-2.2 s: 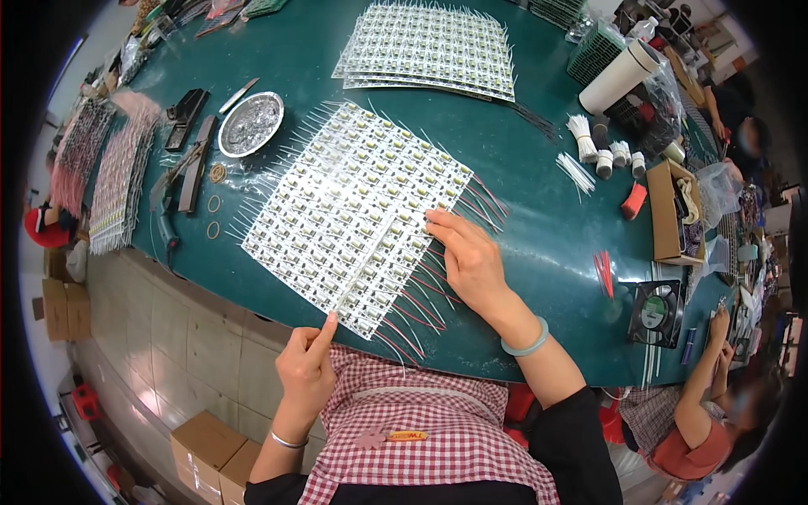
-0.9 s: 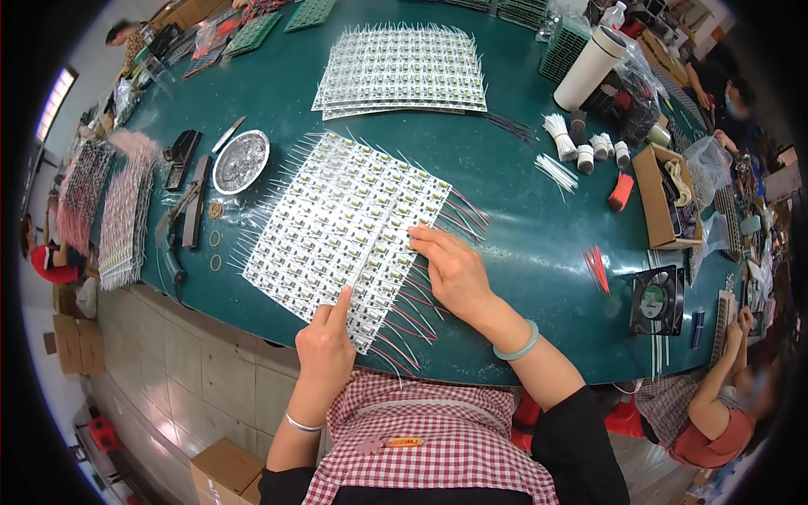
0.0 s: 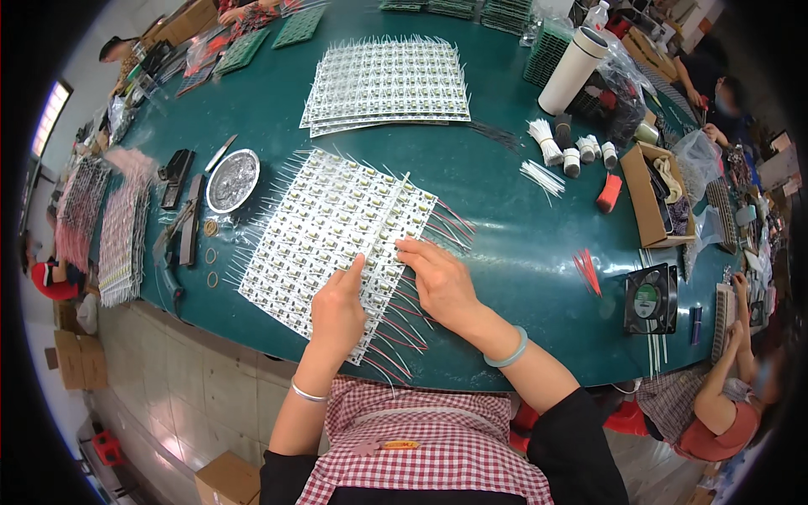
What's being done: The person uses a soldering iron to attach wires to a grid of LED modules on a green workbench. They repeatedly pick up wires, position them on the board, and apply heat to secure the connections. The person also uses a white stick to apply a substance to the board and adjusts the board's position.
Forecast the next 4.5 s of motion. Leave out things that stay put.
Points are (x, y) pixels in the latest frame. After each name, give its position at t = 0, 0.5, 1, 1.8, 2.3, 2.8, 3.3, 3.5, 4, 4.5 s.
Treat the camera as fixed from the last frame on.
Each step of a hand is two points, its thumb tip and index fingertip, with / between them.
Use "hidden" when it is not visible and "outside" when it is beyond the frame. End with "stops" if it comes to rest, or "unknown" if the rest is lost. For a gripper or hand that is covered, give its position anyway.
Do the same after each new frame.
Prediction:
white glue stick: (380, 226) (366, 214) (399, 225) (405, 219) (406, 222) (401, 228) (402, 231) (362, 217) (342, 224) (340, 225)
left hand: (353, 284)/(362, 255) (345, 275)/(350, 248) (372, 288)/(383, 253) (372, 280)/(386, 246) (382, 287)/(388, 248) (379, 291)/(382, 254) (379, 284)/(389, 255) (358, 282)/(355, 255) (347, 287)/(338, 262) (347, 286)/(338, 261)
right hand: (419, 269)/(403, 255) (420, 271)/(403, 256) (420, 270)/(404, 255) (421, 272)/(405, 256) (445, 226)/(422, 207) (441, 224)/(415, 200) (446, 215)/(420, 194) (433, 227)/(410, 208) (416, 244)/(400, 241) (420, 244)/(406, 240)

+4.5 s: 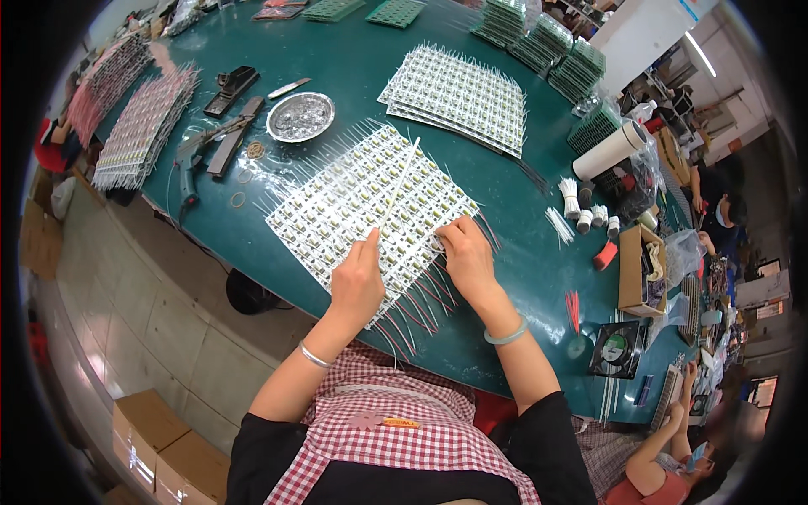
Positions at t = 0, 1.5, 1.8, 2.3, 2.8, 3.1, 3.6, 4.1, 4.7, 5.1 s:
white glue stick: (391, 198) (392, 201) (393, 200) (392, 199) (393, 199) (392, 198) (399, 209) (356, 171) (337, 186) (331, 186)
left hand: (375, 255)/(377, 229) (377, 255)/(377, 230) (377, 257)/(378, 230) (376, 256)/(377, 231) (377, 257)/(378, 232) (373, 255)/(375, 231) (376, 257)/(379, 243) (327, 225)/(334, 199) (307, 235)/(316, 209) (304, 235)/(312, 210)
right hand: (450, 242)/(440, 234) (442, 262)/(436, 251) (443, 266)/(436, 259) (440, 271)/(431, 243) (441, 283)/(425, 252) (454, 307)/(443, 278) (413, 352)/(408, 320) (391, 362)/(389, 331) (433, 257)/(458, 217) (430, 256)/(453, 217)

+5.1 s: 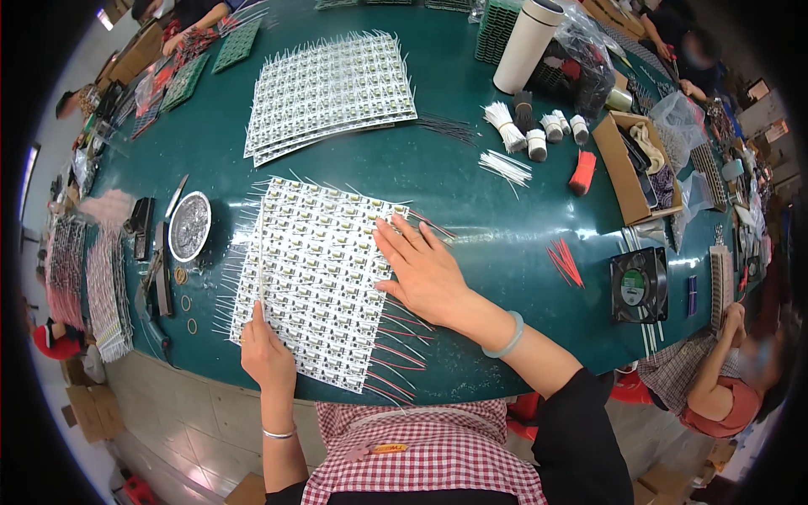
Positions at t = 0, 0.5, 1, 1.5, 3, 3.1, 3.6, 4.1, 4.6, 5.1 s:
white glue stick: (260, 266) (259, 267) (271, 267) (276, 261) (271, 285) stops
bunch of short red wires: (564, 263) (564, 263) (564, 263) (564, 263) (564, 263) (564, 263) (564, 263) (564, 263) (567, 259) (558, 243)
left hand: (265, 325)/(256, 301) (266, 324)/(256, 300) (271, 326)/(263, 297) (277, 329)/(268, 293) (243, 316)/(239, 299) (243, 314)/(240, 298) (239, 314)/(233, 298) (160, 340)/(143, 335) (157, 313)/(151, 321) (146, 341)/(148, 354)
right hand: (380, 288)/(381, 234) (378, 285)/(378, 239) (383, 282)/(379, 245) (401, 288)/(395, 270) (401, 250)/(396, 233) (400, 250)/(396, 233) (410, 233)/(412, 228) (455, 205)/(461, 216) (560, 267)/(573, 250) (558, 247)/(564, 250)

